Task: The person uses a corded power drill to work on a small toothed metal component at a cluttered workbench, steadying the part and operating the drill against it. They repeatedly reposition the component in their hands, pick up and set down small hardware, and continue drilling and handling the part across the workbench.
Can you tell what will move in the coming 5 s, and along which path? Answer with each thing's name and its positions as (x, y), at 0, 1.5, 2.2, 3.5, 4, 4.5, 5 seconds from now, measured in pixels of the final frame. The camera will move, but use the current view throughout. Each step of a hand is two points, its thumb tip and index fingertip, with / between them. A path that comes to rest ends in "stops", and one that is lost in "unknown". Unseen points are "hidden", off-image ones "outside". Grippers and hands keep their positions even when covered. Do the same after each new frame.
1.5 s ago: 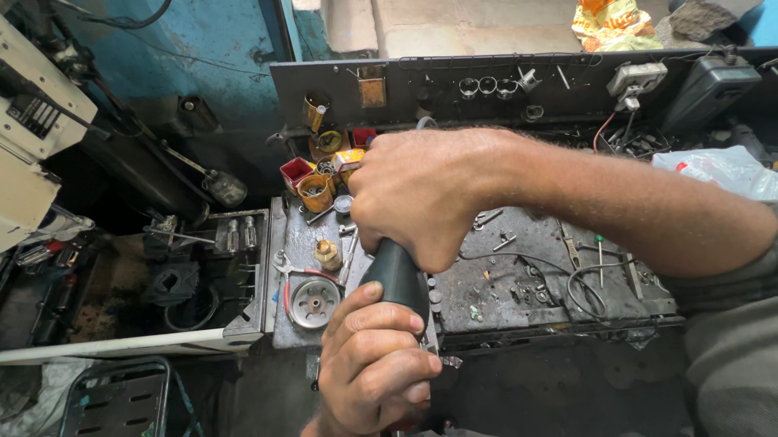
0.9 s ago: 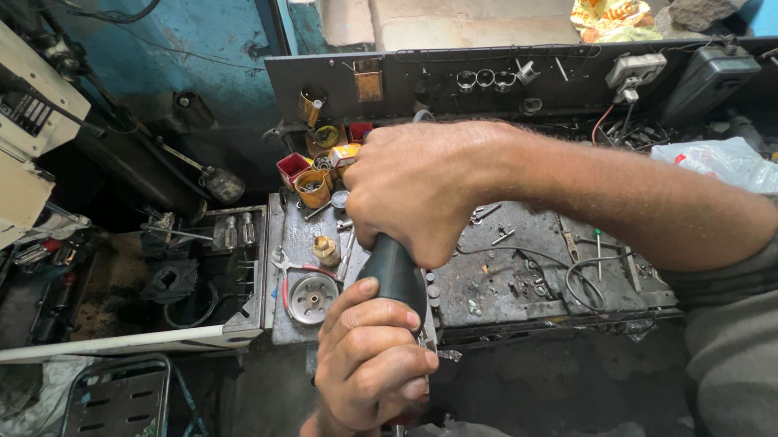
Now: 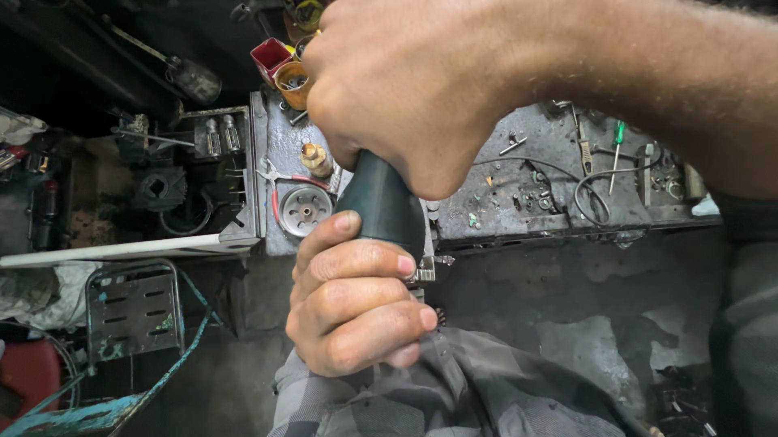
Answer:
dark green corded power drill: (379, 212) (398, 185) (412, 216) (417, 223) (420, 229) (410, 237) (393, 224)
left hand: (426, 355)/(420, 312) (430, 253)/(424, 254) (445, 308)/(440, 296) (454, 321)/(447, 307) (462, 338)/(454, 317) (452, 350)/(445, 327) (432, 317)/(426, 310)
right hand: (439, 162)/(404, 155) (437, 136)/(408, 137) (453, 161)/(424, 163) (458, 169)/(427, 168) (461, 170)/(426, 175) (448, 177)/(420, 174) (433, 168)/(403, 167)

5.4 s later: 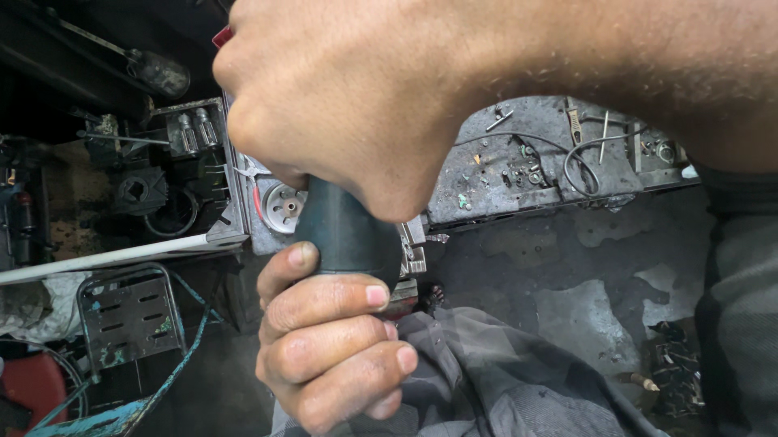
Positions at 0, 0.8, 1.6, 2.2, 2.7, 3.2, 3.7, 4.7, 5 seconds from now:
dark green corded power drill: (348, 237) (349, 247) (372, 260) (508, 312) (715, 254) (670, 266) (653, 283) (600, 333) (595, 348)
left hand: (399, 387)/(396, 358) (408, 401)/(400, 377) outside/(432, 409) outside outside/(685, 414) (390, 284)/(438, 271) (267, 295)/(319, 305) (587, 312)/(611, 298) (584, 331)/(608, 318)
right hand: (399, 161)/(356, 157) (404, 160)/(362, 158) (423, 163)/(388, 156) (624, 202)/(571, 184) outside (670, 321)/(672, 296) (653, 350)/(655, 320) (587, 379)/(599, 356) (574, 386)/(570, 349)

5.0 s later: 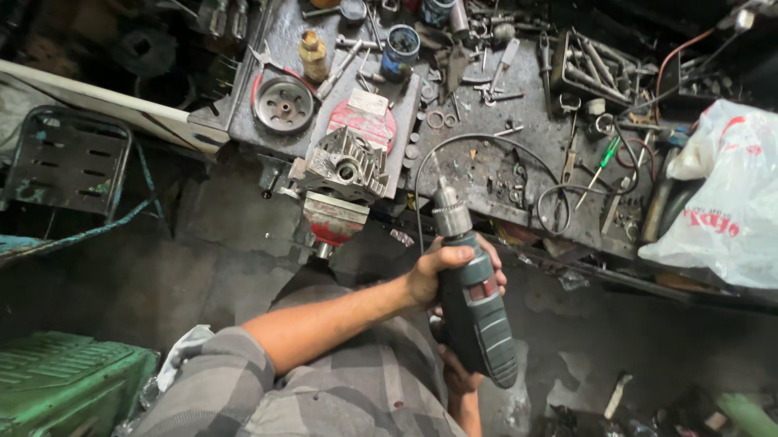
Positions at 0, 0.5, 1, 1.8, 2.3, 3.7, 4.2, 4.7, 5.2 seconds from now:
dark green corded power drill: (474, 303) (460, 282) (423, 270) (375, 327) (406, 344) (449, 97) (420, 77) (400, 86) (384, 87)
left hand: (466, 252)/(494, 261) (441, 237)/(474, 243) (403, 206)/(440, 224) (394, 252)/(406, 294) (423, 279)/(443, 319) (365, 168)/(436, 50) (368, 135)/(421, 46) (356, 147)/(415, 46) (338, 156)/(393, 43)
right hand: (443, 351)/(455, 317) (435, 334)/(447, 305) (394, 315)/(419, 285) (325, 356)/(343, 351) (356, 371)/(380, 364) (514, 214)/(561, 192) (492, 140)/(522, 116) (480, 155)/(509, 103) (507, 144)/(504, 94)

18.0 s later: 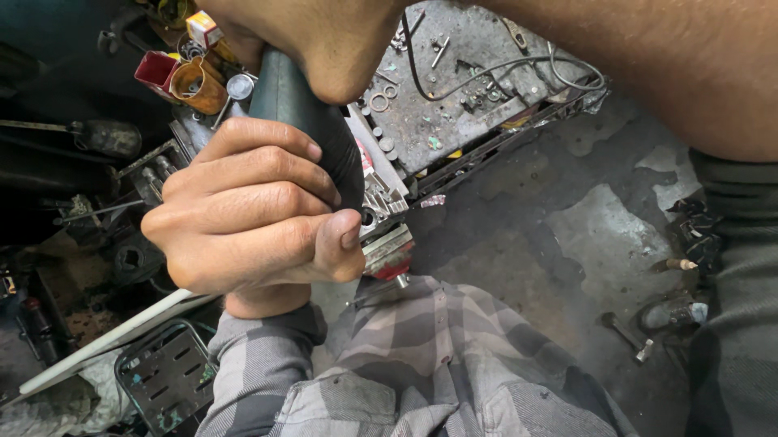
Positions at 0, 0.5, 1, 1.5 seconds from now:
dark green corded power drill: (306, 119) (297, 127) (309, 148) (330, 143)
left hand: (358, 198)/(337, 214) (355, 199)/(332, 222) (375, 198)/(243, 117) (346, 213)/(318, 111)

